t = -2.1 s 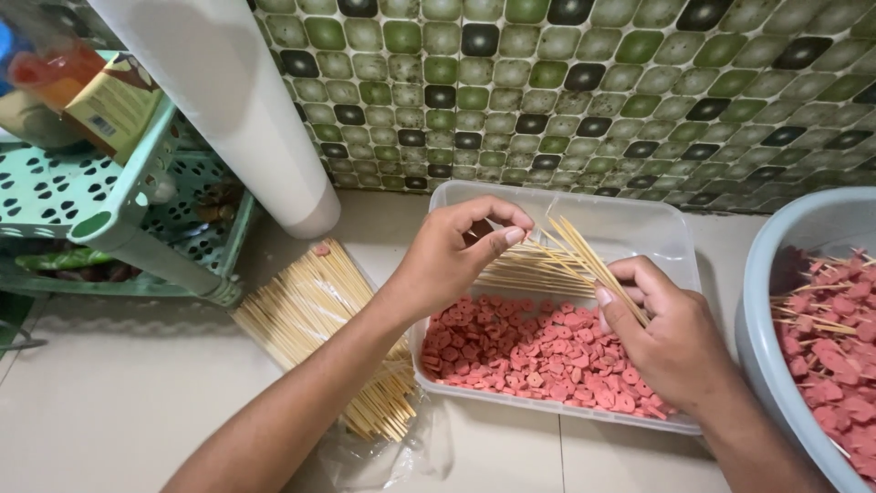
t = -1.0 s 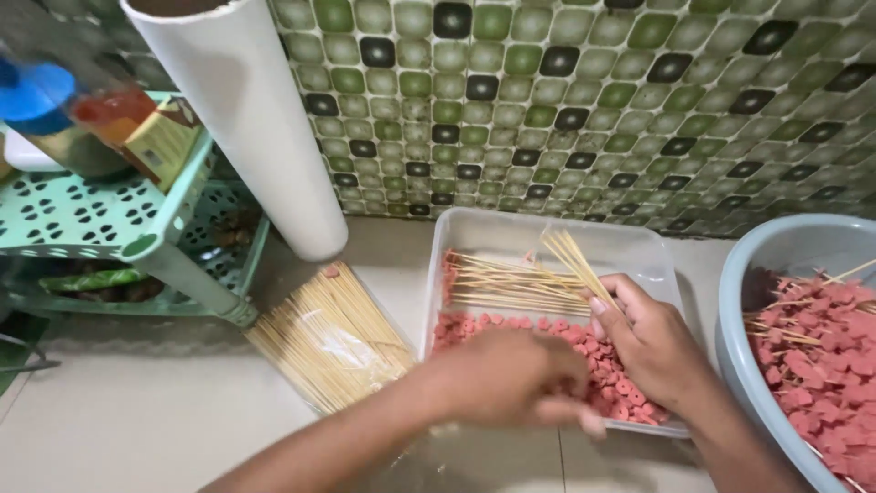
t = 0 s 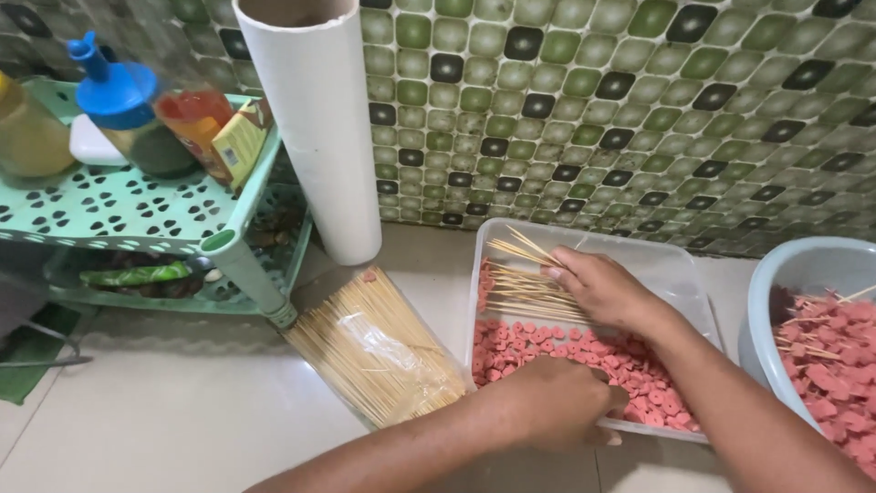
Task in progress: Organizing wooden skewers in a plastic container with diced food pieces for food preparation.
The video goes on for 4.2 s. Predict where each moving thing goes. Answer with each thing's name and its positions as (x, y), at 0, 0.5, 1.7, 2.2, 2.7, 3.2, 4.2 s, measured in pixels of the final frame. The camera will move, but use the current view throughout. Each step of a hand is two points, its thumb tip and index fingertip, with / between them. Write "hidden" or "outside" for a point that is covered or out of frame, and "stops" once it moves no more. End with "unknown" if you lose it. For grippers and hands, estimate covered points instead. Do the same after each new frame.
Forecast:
bundle of wooden skewers: (545, 257) (539, 254) (604, 324) (606, 322) (603, 325) (606, 323) (634, 311)
left hand: (608, 436)/(601, 414) (610, 435)/(602, 411) (549, 366)/(571, 368) (559, 383)/(592, 382) (553, 396)/(573, 395) (551, 395)/(562, 395) (578, 265)/(577, 258)
right hand: (554, 274)/(561, 278) (551, 273)/(553, 269) (632, 358)/(616, 341) (630, 355)/(615, 334) (626, 358)/(615, 346) (629, 354)/(611, 333) (642, 345)/(639, 321)

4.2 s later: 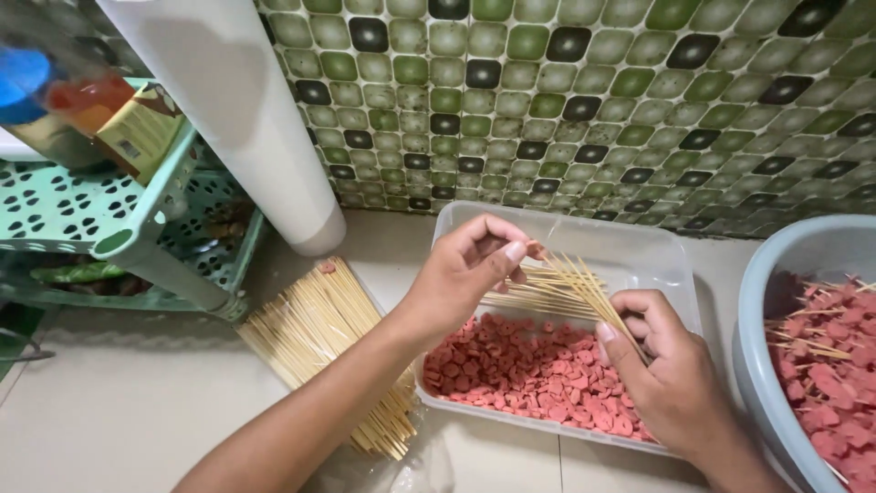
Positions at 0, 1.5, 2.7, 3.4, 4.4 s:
bundle of wooden skewers: (600, 303) (607, 303) (608, 303) (583, 290) (500, 242)
pink sausage slice: (535, 249) (544, 258) (541, 260) (521, 264) hidden
left hand: (522, 253)/(525, 245) (531, 265)/(540, 252) (528, 261)/(537, 256) (553, 448)/(569, 422) (555, 458)/(563, 429)
right hand: (607, 340)/(606, 313) (609, 335)/(600, 321) (611, 333)/(601, 319) (599, 325)/(585, 309) (511, 258)/(515, 255)

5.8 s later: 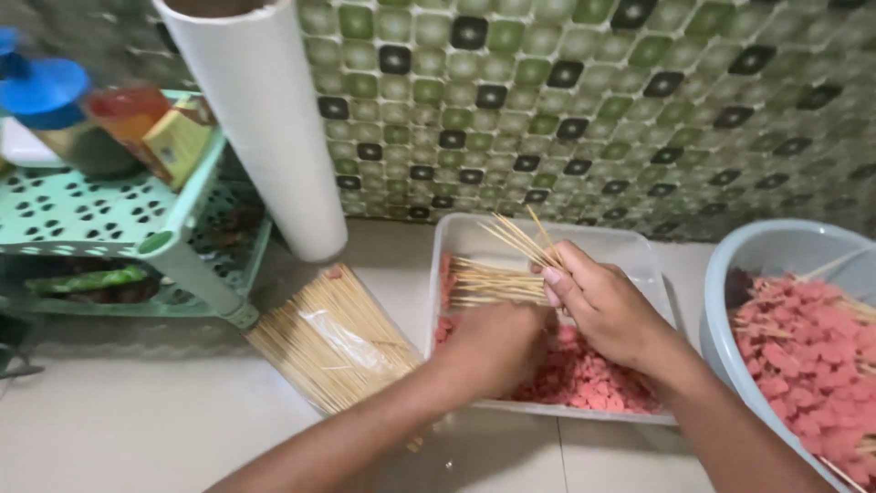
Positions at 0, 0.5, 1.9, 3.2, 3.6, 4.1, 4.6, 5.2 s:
bundle of wooden skewers: (539, 255) (561, 317) (574, 294) (573, 299) (573, 299) (572, 299) (572, 296) (598, 283)
left hand: (547, 347)/(532, 343) (518, 354)/(540, 347) (526, 380)/(554, 391) (534, 384)/(551, 398) (528, 388)/(547, 398) (527, 391)/(547, 397) (529, 392)/(547, 395) (540, 259)/(541, 247)
right hand: (548, 270)/(552, 293) (586, 342)/(571, 326) (593, 321)/(588, 310) (593, 327)/(584, 313) (590, 326)/(584, 317) (592, 327)/(583, 312) (591, 325)/(584, 313) (604, 317)/(590, 293)

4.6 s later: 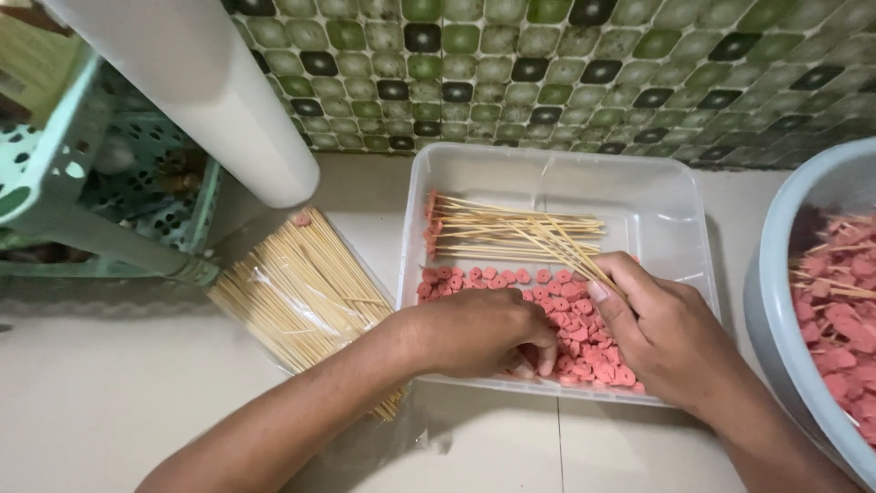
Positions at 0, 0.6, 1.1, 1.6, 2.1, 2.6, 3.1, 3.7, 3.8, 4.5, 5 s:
bundle of wooden skewers: (578, 257) (612, 242) (626, 245) (628, 243) (629, 245) (628, 245) (626, 243) (631, 240) stops
pink sausage slice: hidden (533, 205) (527, 191) (538, 190) (535, 190) (539, 191) (541, 192) (552, 187) (553, 187) (556, 182) (564, 181)
left hand: (519, 373)/(540, 377) (529, 216)/(531, 199) (519, 205)/(524, 159) (523, 210)/(522, 141) (523, 206)/(516, 145) (525, 209)/(516, 145) (525, 218)/(525, 149) (536, 218)/(550, 164) (536, 219)/(554, 164) (535, 235)/(555, 164) (534, 238)/(563, 172)
right hand: (600, 295)/(592, 279) (617, 287)/(601, 254) (618, 287)/(605, 251) (620, 285)/(606, 250) (619, 283)/(607, 250) (619, 283)/(605, 252) (621, 282)/(607, 249) (624, 280)/(612, 247) stops

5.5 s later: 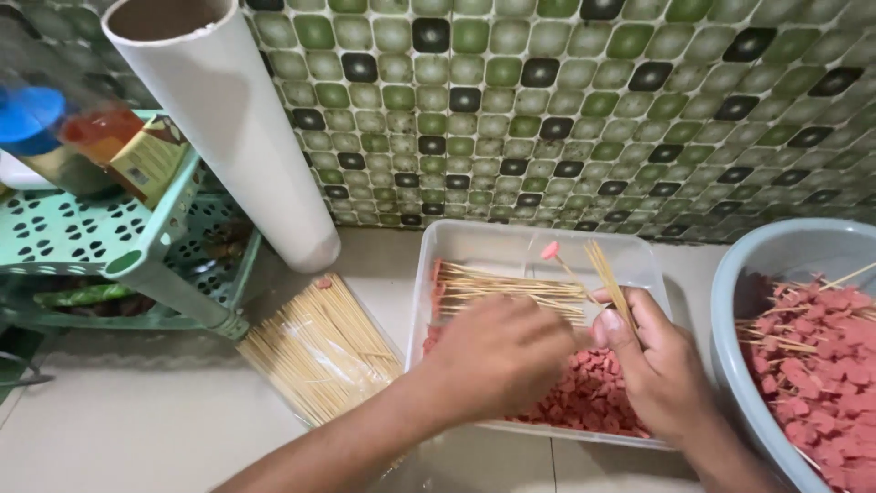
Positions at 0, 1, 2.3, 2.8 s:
bundle of wooden skewers: (610, 285) (483, 239) (483, 240) (532, 287)
pink sausage slice: (550, 251) (433, 246) hidden hidden
left hand: (556, 354)/(586, 334) (546, 455)/(543, 430) (545, 452)/(541, 432) (503, 348)/(505, 341)
right hand: (610, 321)/(595, 300) (508, 267)/(496, 258) (509, 261)/(494, 247) (556, 321)/(533, 310)

